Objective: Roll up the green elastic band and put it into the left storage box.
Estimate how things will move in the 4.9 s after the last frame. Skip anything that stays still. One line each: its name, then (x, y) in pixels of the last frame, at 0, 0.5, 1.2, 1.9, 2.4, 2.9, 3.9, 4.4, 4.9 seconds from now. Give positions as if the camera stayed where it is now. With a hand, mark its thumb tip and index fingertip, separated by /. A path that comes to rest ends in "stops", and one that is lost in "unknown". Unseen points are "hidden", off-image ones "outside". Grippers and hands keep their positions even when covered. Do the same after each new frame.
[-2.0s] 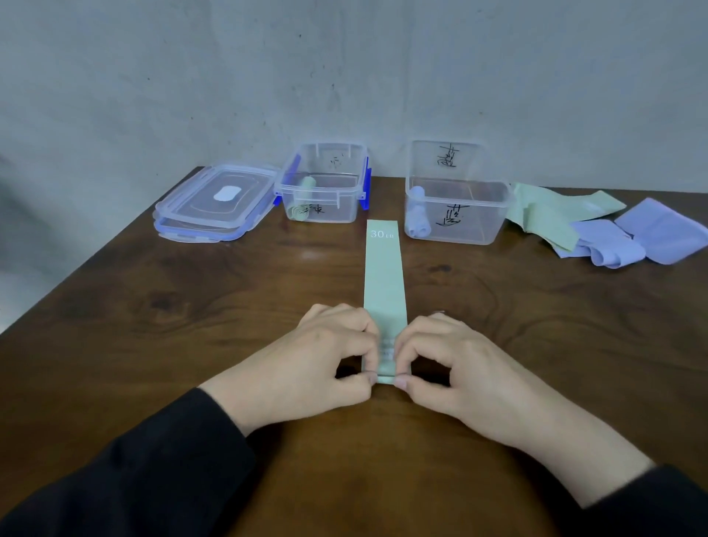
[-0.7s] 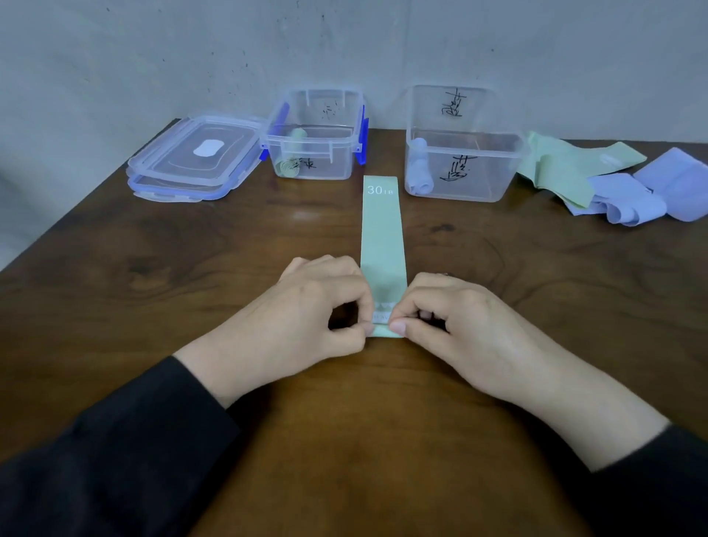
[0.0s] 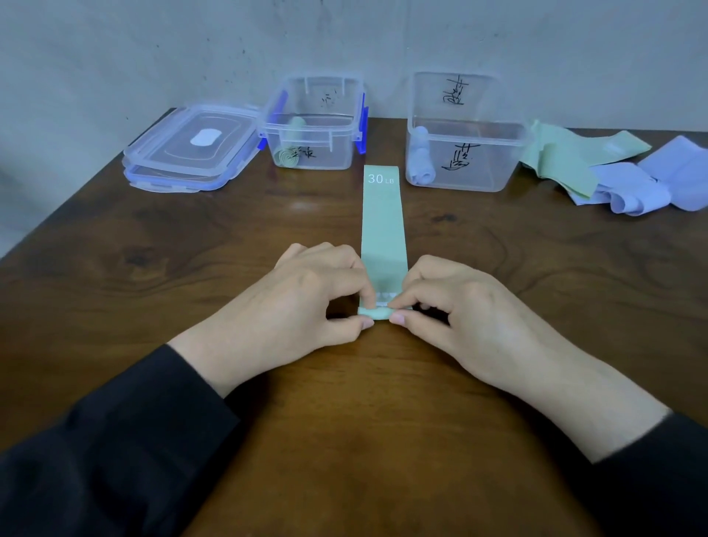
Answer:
green 30 LB elastic band: (383, 240) (383, 234) (383, 229) (383, 221) (383, 218) (381, 213) (387, 213) stops
left hand: (376, 320)/(375, 310) (369, 296)/(375, 298) (371, 294)/(379, 285) (380, 288)/(383, 276) (378, 284)/(373, 267) (379, 273)/(377, 256) (378, 263)/(376, 255) (377, 265)/(374, 255) (381, 263)/(380, 253)
right hand: (394, 315)/(387, 313) (394, 300)/(383, 295) (392, 291)/(387, 285) (392, 280)/(389, 277) (390, 275)/(389, 270) (387, 267)/(383, 261) (387, 268)/(383, 255) (388, 265)/(383, 254) (391, 261)/(382, 248)

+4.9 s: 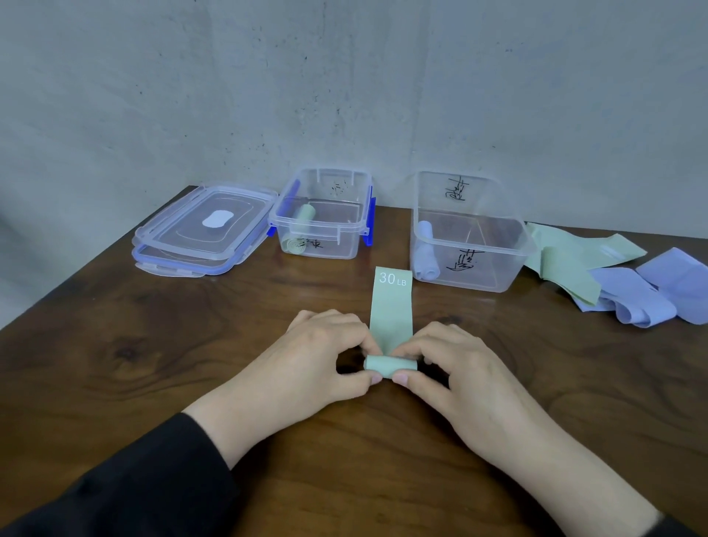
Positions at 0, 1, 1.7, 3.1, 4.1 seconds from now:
left hand: (385, 374)/(383, 363) (382, 376)/(383, 351) (381, 363)/(384, 345) (381, 356)/(382, 340) (378, 340)/(377, 321)
right hand: (395, 373)/(386, 356) (394, 368)/(380, 352) (393, 362)/(382, 343) (396, 353)/(390, 334) (388, 339)/(386, 318)

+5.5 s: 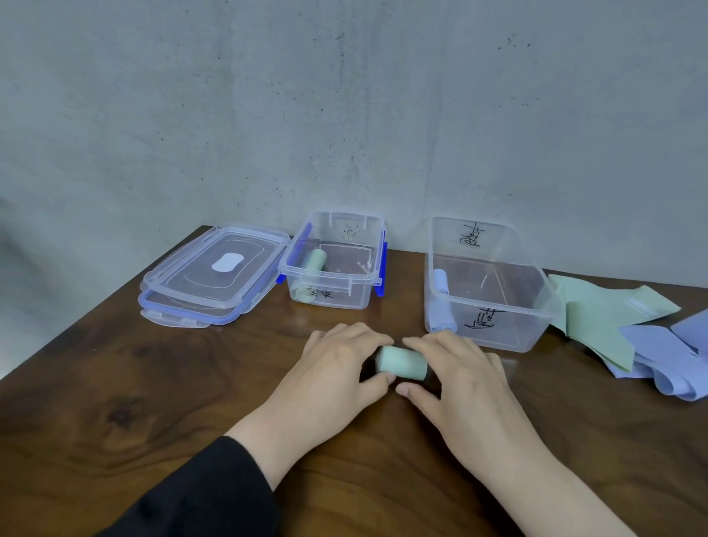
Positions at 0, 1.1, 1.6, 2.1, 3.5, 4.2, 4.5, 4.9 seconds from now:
green 30 LB elastic band: (402, 362) (391, 350) (390, 338) (390, 337) (329, 241) (318, 254) stops
left hand: (396, 374)/(401, 340) (385, 335)/(402, 324) (381, 321)/(383, 321) (378, 320)/(391, 324) (320, 290)/(316, 267) (317, 287)/(315, 268) stops
right hand: (397, 389)/(398, 345) (381, 394)/(390, 321) (378, 385)/(400, 316) (370, 370)/(401, 329) (335, 242)/(330, 238) (319, 237)/(316, 236) (319, 239)/(320, 234) (319, 239)/(324, 235)

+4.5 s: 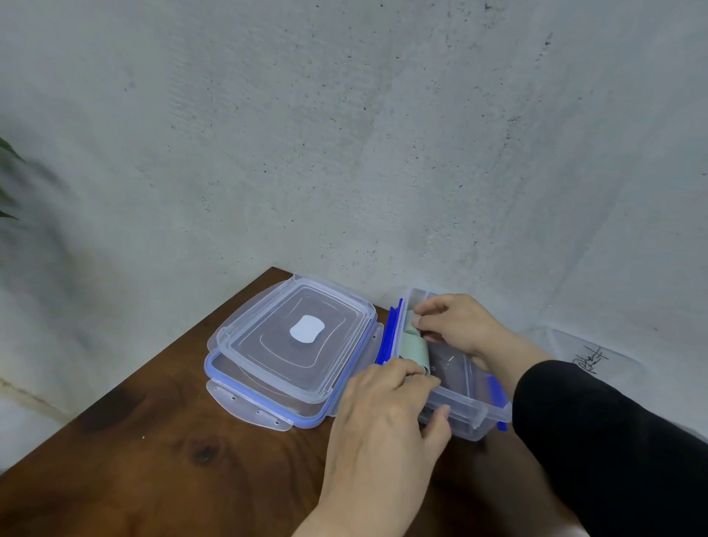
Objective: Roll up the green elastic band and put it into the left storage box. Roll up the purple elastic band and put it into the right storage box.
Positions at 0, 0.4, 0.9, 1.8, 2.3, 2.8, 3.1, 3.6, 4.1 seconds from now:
left hand: (451, 416)/(441, 381) (450, 414)/(442, 384) (446, 385)/(441, 366) outside outside outside outside outside outside
right hand: (414, 321)/(414, 315) (412, 321)/(417, 316) (460, 258)/(450, 277) outside outside outside outside outside outside

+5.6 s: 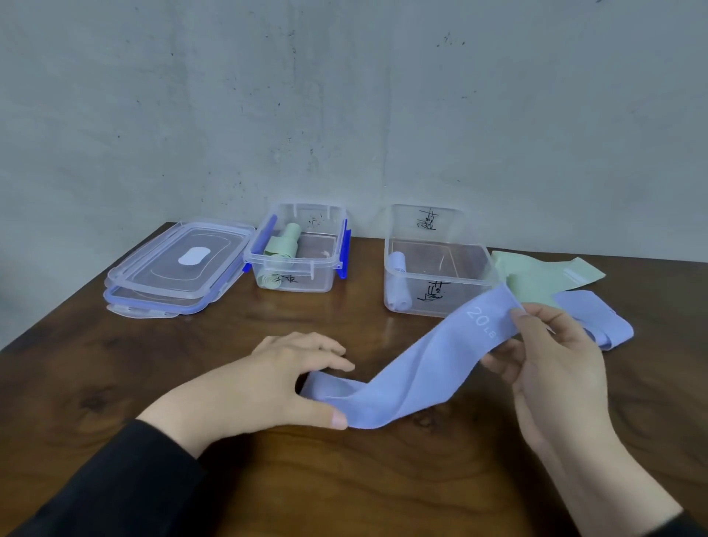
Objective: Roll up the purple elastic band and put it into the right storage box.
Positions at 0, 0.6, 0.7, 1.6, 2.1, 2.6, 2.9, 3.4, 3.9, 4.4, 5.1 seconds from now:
purple 20 LB elastic band: (417, 374) (400, 356) (382, 382) (350, 426) (378, 424) (379, 452) (396, 503) (410, 493) (405, 469) (393, 467) (390, 464)
left hand: (347, 419)/(360, 371) (326, 347)/(339, 346) (312, 360)/(325, 365) (337, 370)/(356, 380) (336, 360)/(353, 340) (357, 382)/(362, 349) (390, 492)/(381, 475) outside outside outside (386, 524)/(375, 518)
right hand: (519, 309)/(513, 309) (515, 312)/(520, 306) (492, 326)/(500, 313) (367, 386)/(366, 343) (383, 352)/(376, 330) outside outside outside outside (416, 528)/outside (410, 514)/(401, 518)

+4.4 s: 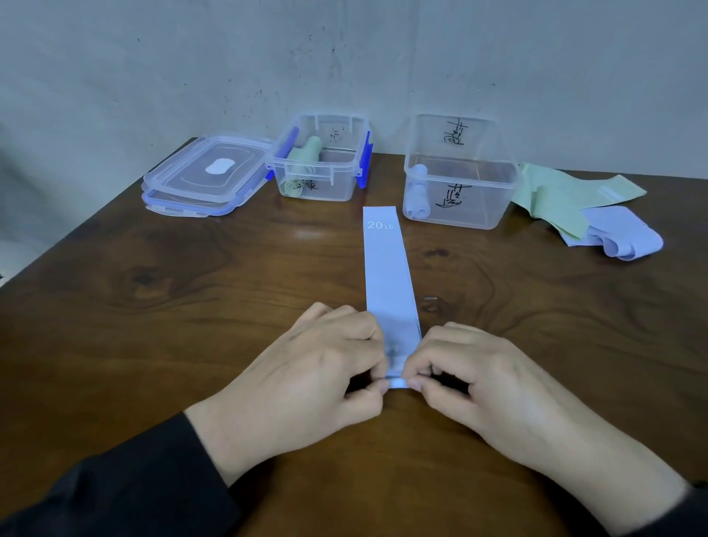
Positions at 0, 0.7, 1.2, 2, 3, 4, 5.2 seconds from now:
purple 20 LB elastic band: (389, 291) (388, 286) (388, 284) (388, 279) (388, 270) (386, 268) (382, 265)
left hand: (386, 382)/(374, 390) (387, 370)/(379, 371) (385, 362)/(379, 364) (380, 355)/(378, 343) (377, 325)/(382, 329) (395, 276)/(401, 251) (388, 269)/(396, 257)
right hand: (414, 380)/(415, 388) (409, 367)/(401, 371) (411, 357)/(398, 363) (403, 353)/(396, 349) (395, 339)/(388, 326) (390, 316)/(383, 316) (381, 306)/(375, 302)

